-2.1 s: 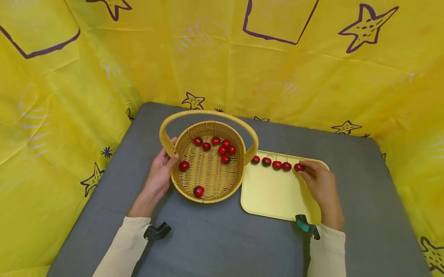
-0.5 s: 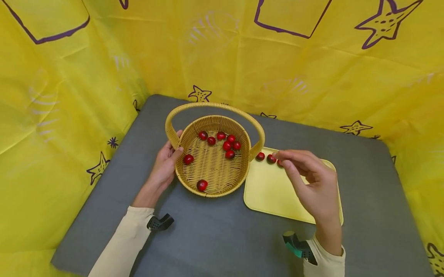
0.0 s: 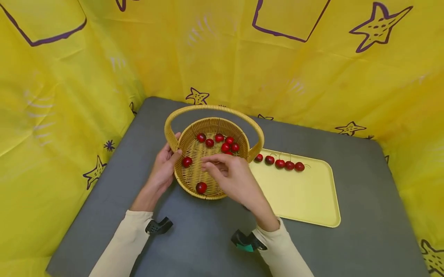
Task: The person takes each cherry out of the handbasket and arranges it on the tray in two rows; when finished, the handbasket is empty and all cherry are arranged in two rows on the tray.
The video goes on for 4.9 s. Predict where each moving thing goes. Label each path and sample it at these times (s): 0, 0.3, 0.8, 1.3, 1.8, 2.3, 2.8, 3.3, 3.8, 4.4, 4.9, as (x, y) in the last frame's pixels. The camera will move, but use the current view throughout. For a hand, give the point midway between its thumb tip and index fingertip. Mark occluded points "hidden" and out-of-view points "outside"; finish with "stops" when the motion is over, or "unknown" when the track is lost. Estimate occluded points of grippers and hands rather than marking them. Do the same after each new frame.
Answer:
red cherry: (187, 162) (187, 162) (187, 162) (185, 161) (184, 166) (185, 169) (193, 165) (258, 189) (322, 182) (318, 173) (310, 170)
right hand: (200, 165) (182, 165) (185, 167) (182, 159) (179, 163) (181, 171) (189, 167) (260, 191) (324, 186) (318, 176) (311, 173)

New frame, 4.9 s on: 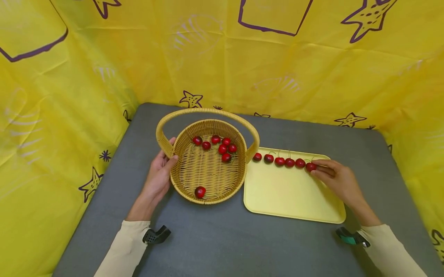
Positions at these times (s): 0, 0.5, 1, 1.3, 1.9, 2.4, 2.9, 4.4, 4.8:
right hand: (312, 169) (310, 166) (311, 165) (311, 166) (332, 151) (297, 155) (229, 153) (210, 136) (208, 138)

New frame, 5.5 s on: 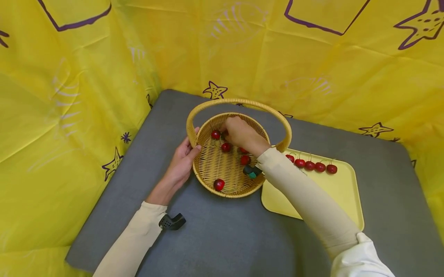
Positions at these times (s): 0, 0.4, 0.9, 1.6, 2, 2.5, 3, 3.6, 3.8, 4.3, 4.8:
dark red cherry: (225, 135) (222, 135) (220, 136) (238, 165) (296, 178) (354, 169) (353, 172) (348, 172) stops
right hand: (221, 138) (218, 138) (215, 138) (235, 170) (299, 184) (359, 175) (356, 176) (349, 177) (348, 177) (348, 176) (359, 171)

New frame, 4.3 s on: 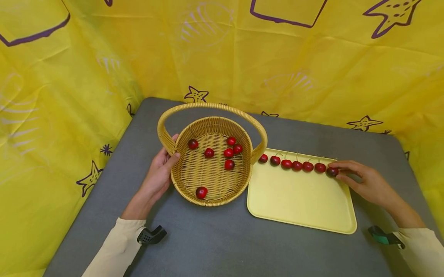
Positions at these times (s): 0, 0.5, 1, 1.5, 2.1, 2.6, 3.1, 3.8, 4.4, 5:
red cherry: (229, 165) (229, 165) (229, 165) (229, 165) (229, 165) (220, 166) (217, 163) (212, 166) (254, 182) (265, 180)
right hand: (335, 174) (345, 169) (297, 175) (226, 168) (225, 165) (219, 169) (211, 169) (204, 173) (254, 188) (265, 183)

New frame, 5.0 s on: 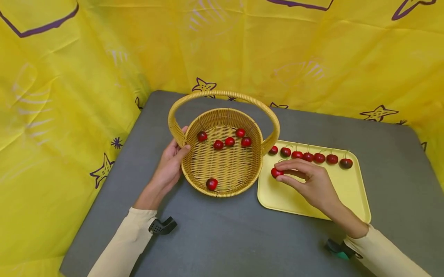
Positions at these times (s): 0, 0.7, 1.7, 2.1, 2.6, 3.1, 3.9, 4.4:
red cherry: (277, 172) (272, 167) stops
right hand: (277, 176) (271, 170) (268, 173) (273, 170) (273, 166) (223, 155) (217, 142) (212, 147)

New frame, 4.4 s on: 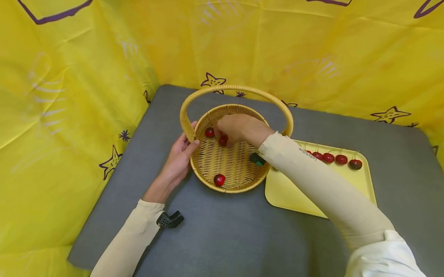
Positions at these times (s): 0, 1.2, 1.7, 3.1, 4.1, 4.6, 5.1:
red cherry: (223, 140) (216, 135) (217, 144) (298, 169) stops
right hand: (220, 143) (211, 139) (211, 149) (298, 173) (294, 171) stops

